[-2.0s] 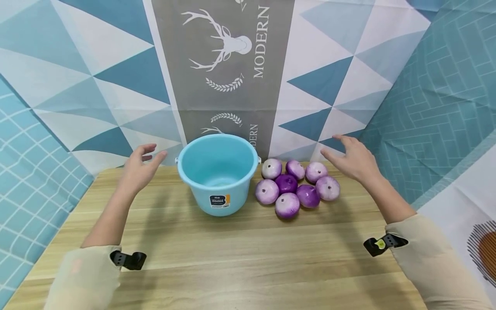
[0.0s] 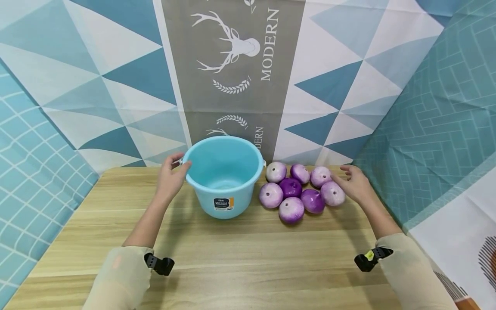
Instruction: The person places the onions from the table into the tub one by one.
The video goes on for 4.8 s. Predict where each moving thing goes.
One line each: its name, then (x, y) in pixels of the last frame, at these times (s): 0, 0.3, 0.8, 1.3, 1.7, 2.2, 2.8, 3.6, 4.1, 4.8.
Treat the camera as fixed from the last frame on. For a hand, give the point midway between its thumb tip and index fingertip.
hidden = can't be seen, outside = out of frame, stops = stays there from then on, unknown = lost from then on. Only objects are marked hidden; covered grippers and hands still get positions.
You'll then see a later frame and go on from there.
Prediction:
pale purple onion: (333, 194) (333, 194) (333, 194) (333, 193) (332, 193) (334, 194) (340, 185) (335, 171) (329, 167) (324, 164)
right hand: (335, 171) (336, 175) (334, 182) (332, 185) (330, 186) (332, 187) (338, 177) (332, 161) (325, 157) (318, 154)

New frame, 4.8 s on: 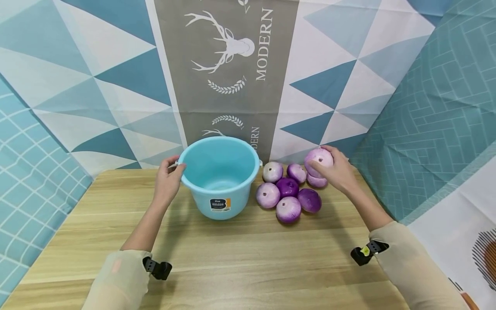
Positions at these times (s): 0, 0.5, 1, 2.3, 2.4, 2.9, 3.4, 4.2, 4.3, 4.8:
pale purple onion: (319, 163) (314, 161) (310, 158) (288, 157) (286, 157) (279, 155) (273, 154) (264, 154) (262, 154) (257, 154)
right hand: (314, 153) (309, 151) (304, 149) (280, 147) (278, 146) (271, 145) (265, 144) (256, 144) (254, 144) (248, 144)

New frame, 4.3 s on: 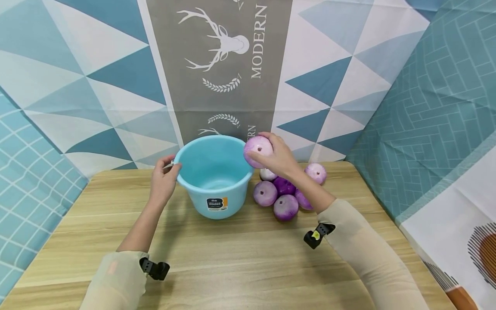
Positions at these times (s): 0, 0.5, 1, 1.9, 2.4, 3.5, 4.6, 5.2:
pale purple onion: (258, 152) (253, 152) (247, 153) (236, 157) (229, 158) (222, 162) (217, 160) (215, 161)
right hand: (250, 142) (244, 143) (237, 144) (225, 148) (219, 150) (210, 154) (206, 151) (205, 153)

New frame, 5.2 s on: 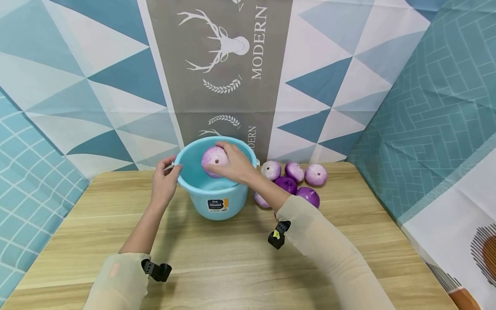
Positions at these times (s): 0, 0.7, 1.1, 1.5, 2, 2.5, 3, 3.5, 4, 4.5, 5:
pale purple onion: (215, 162) (211, 163) (209, 165) (208, 167) (207, 170) (206, 186) stops
right hand: (205, 154) (201, 156) (199, 159) (197, 162) (197, 165) (198, 166) (201, 162) (209, 157) (217, 151) (227, 148) (235, 148)

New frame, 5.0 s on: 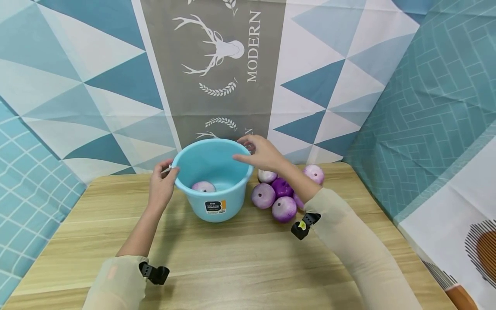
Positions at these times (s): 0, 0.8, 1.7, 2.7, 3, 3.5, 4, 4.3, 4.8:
right hand: (231, 149) (248, 150) (261, 157) (283, 171) (286, 174) (291, 180) (295, 186) (296, 189) (297, 193)

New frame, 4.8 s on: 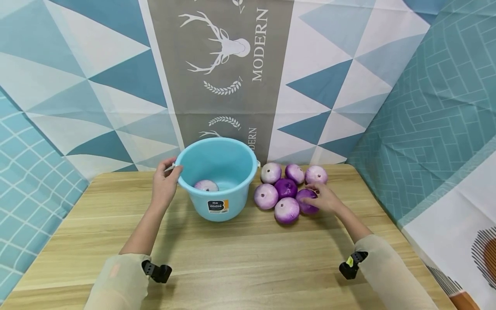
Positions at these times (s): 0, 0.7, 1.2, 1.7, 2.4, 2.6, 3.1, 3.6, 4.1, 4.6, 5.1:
dark purple onion: (308, 201) (308, 202) (311, 196) (312, 192) (309, 184) (307, 181) (303, 176) (297, 173) (291, 169) (286, 164) (276, 158)
right hand: (301, 194) (300, 196) (304, 190) (307, 184) (302, 177) (301, 175) (297, 170) (290, 165) (282, 161) (277, 156) (268, 149)

